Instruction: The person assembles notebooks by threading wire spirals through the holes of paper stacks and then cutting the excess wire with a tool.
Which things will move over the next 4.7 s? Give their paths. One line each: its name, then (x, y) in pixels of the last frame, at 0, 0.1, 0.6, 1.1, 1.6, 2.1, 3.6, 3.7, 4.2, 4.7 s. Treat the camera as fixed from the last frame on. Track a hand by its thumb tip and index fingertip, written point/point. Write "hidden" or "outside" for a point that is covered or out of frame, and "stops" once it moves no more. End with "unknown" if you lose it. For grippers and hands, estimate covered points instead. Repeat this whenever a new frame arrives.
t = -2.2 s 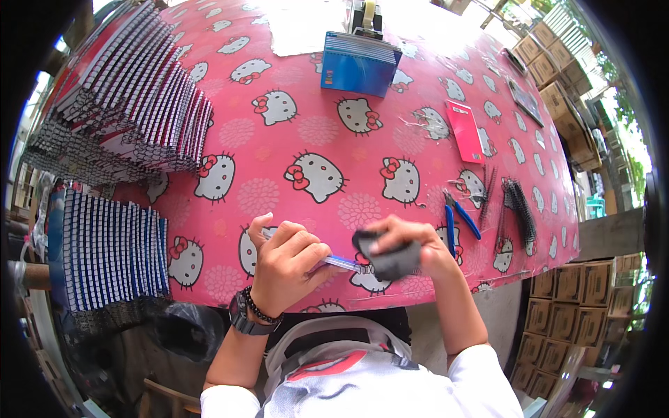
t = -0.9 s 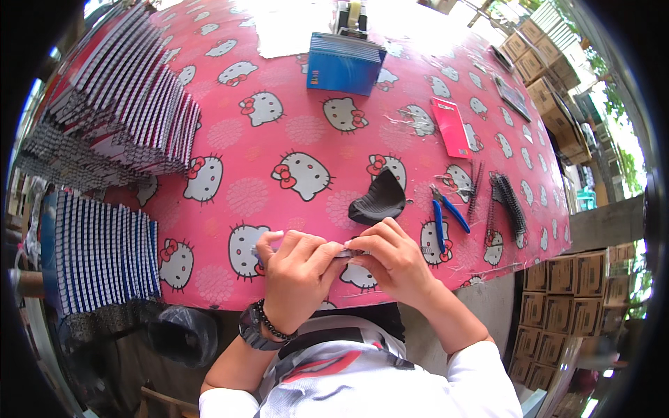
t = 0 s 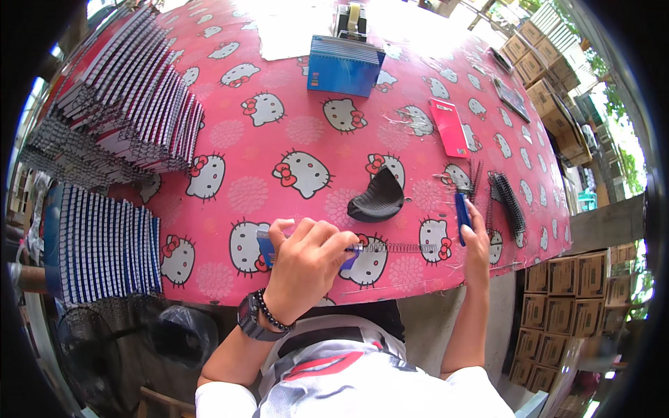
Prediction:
black curved rubber pad: (378, 198) (378, 198) (378, 198) (378, 198) (378, 198) (365, 271) (317, 239) (320, 270) (335, 202) (320, 211)
blue-handled wire cutters: (462, 210) (465, 223) (364, 257) (394, 247) (443, 206) stops
blue notebook: (307, 250) (306, 248) (297, 255) (299, 254) (299, 266) (291, 259) (294, 278) (291, 274) (305, 271) (292, 282)
black wire spiral: (395, 248) (393, 239) (375, 218) (378, 222) (386, 270) (369, 281) (335, 278) (339, 280) (338, 265) (309, 244)
left hand: (353, 256)/(348, 244) (351, 246)/(344, 234) (339, 240)/(334, 229) (342, 240)/(335, 231) (344, 279)/(338, 268) (319, 273)/(314, 264) (300, 274)/(282, 259) (299, 274)/(283, 259) (306, 266)/(291, 249) (297, 244)/(287, 232)
right hand: (459, 228)/(465, 200) (465, 245)/(461, 206) (363, 284)/(379, 242) (382, 267)/(397, 234) (387, 214)/(400, 172) (392, 290)/(355, 262) (328, 266)/(316, 236) (344, 290)/(313, 263) (332, 239)/(334, 190) (301, 253)/(304, 225)

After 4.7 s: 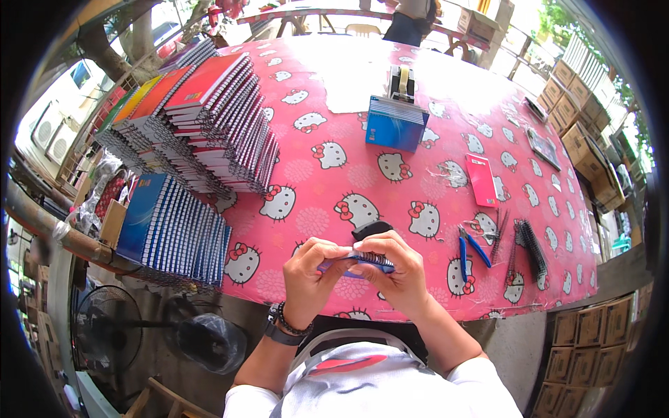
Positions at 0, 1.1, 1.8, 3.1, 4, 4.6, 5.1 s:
black curved rubber pad: (373, 231) (373, 231) (373, 231) (399, 222) (390, 212) stops
blue notebook: (353, 265) (226, 262) (139, 218) (143, 210) stops
blue notebook: (394, 131) (394, 131) (394, 131) (329, 234) (338, 246) (345, 250) (347, 254)
black wire spiral: hidden hidden hidden (502, 234) (509, 231) (466, 224) (420, 239)
left hand: (351, 259)/(346, 249) (227, 240)/(194, 204) (120, 244)/(120, 227) (340, 227)/(346, 214) (353, 244)/(358, 235) (367, 249)/(373, 237) (369, 252)/(374, 242)
right hand: (355, 263)/(360, 243) (242, 214)/(224, 168) (165, 193)/(173, 166) (396, 221)/(405, 201) (497, 255)/(503, 260) (439, 243)/(437, 230) (397, 251)/(394, 237)

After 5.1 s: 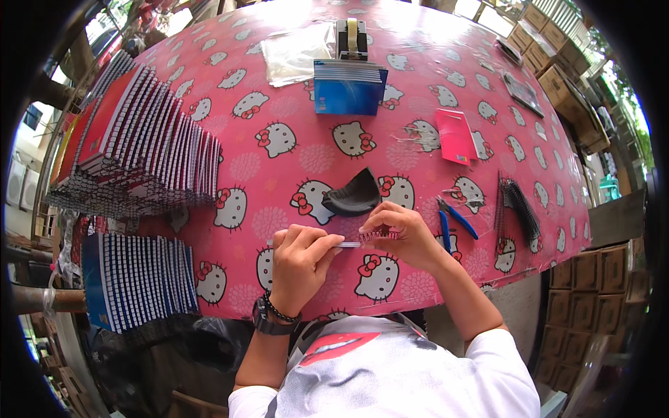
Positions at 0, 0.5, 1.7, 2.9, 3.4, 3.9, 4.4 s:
black curved rubber pad: (354, 195) (354, 195) (367, 207) (343, 226) (334, 213) (346, 196) (346, 196)
blue notebook: (317, 245) (317, 247) (316, 254) (320, 247) (324, 247) (324, 247) (316, 266)
black wire spiral: (391, 235) (384, 248) (389, 272) (362, 261) (345, 251) (330, 233) (324, 254)
left hand: (336, 249)/(339, 238) (338, 251)/(339, 239) (361, 266)/(350, 250) (329, 250)/(303, 232) (330, 247)/(304, 230) (325, 236)/(313, 226) (319, 255)/(315, 245)
right hand: (368, 242)/(362, 229) (370, 251)/(353, 224) (365, 231)/(364, 200) (349, 248)/(343, 222) (332, 236)/(329, 212) (335, 246)/(327, 216) (323, 267)/(317, 230)

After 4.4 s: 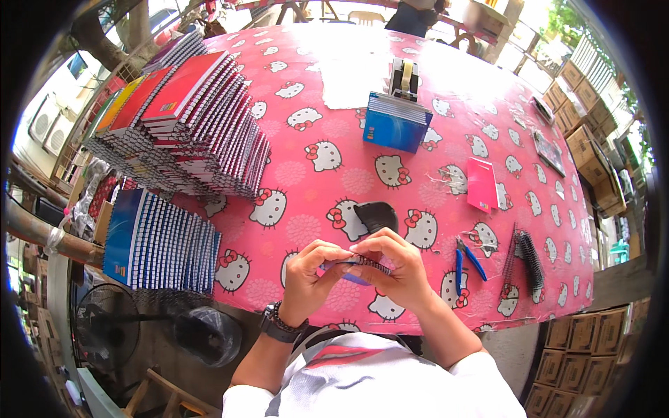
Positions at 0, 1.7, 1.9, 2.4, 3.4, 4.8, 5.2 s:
blue notebook: (349, 270) (128, 229) (120, 235) stops
blue notebook: (393, 132) (393, 132) (391, 131) (348, 253) (356, 266) (349, 255) (351, 255)
black wire spiral: hidden hidden hidden hidden (512, 231) (409, 259) (411, 264)
left hand: (347, 265)/(347, 255) (156, 267)/(122, 200) (156, 253)/(120, 189) (336, 256)/(326, 235) (356, 269)/(367, 262) (370, 258)/(362, 249) (370, 259)/(363, 252)
right hand: (350, 275)/(353, 241) (408, 143)/(410, 132) (404, 127)/(408, 116) (377, 254)/(378, 244) (500, 215)/(505, 205) (394, 262)/(392, 254) (391, 268)/(387, 253)

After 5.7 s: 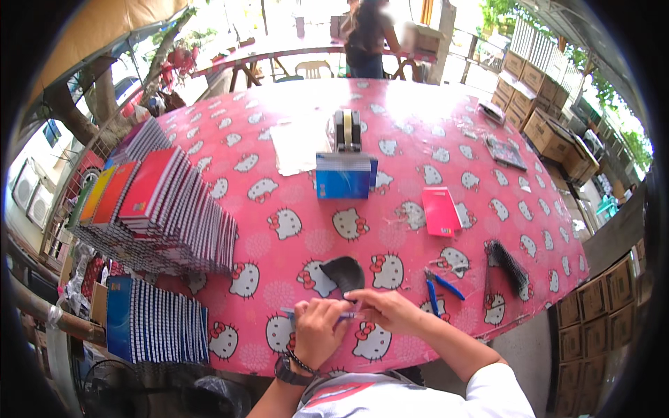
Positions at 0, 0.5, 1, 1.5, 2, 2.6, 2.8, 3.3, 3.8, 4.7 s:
black curved rubber pad: (344, 274) (339, 277) (365, 306) (351, 324) (355, 307) (333, 289) (330, 289) (339, 277) stops
blue notebook: (319, 315) (313, 316) (316, 323) (316, 321) (325, 315) (330, 314) (333, 313) (339, 312) (321, 318) (115, 319)
black wire spiral: (383, 319) (382, 330) (388, 331) (372, 335) (363, 323) (357, 313) (351, 311) (344, 302) (331, 310) hidden
left hand: (350, 319)/(346, 310) (350, 327)/(345, 319) (334, 328)/(322, 320) (329, 328)/(318, 300) (320, 315)/(306, 301) (321, 313)/(311, 304) (322, 313)/(311, 304) (332, 309)/(322, 300) (324, 314)/(315, 308) (105, 342)/(88, 339)
right hand: (357, 316)/(347, 294) (356, 302)/(332, 268) (372, 315)/(353, 302) (358, 333)/(346, 317) (356, 315)/(343, 303) (345, 301)/(333, 293) (336, 303)/(329, 289) (333, 309)/(331, 288) (323, 314)/(324, 301) (349, 297)/(343, 279)

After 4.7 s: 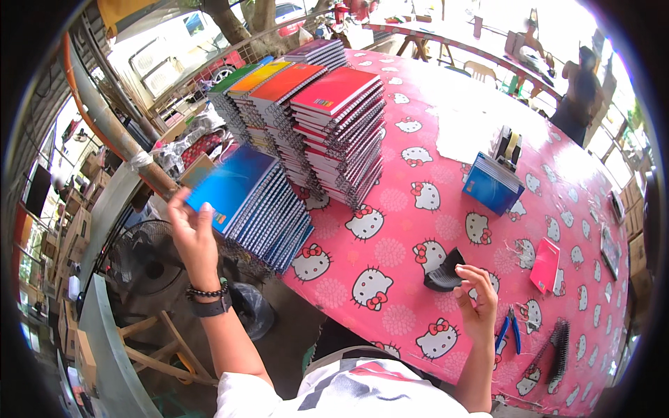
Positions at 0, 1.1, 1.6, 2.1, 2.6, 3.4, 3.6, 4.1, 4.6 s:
blue notebook: (489, 190) (489, 190) (489, 190) (489, 190) (490, 181) (422, 302) (425, 299) stops
black wire spiral: hidden hidden hidden hidden hidden hidden hidden (555, 346) (474, 325)
left hand: (200, 201)/(181, 190) (398, 305)/(408, 286) (450, 294)/(453, 287) (410, 268)/(411, 246) (400, 269)/(389, 235) (420, 306)/(433, 305) (423, 305)/(435, 303) (429, 308)/(436, 302) (434, 311)/(439, 305)
right hand: (454, 290)/(460, 271) (385, 325)/(391, 277) (386, 318)/(388, 270) (502, 213)/(511, 197) (498, 194)/(502, 186) (504, 306)/(509, 300) (543, 341)/(553, 341) (554, 337)/(562, 331) (463, 328)/(467, 313)

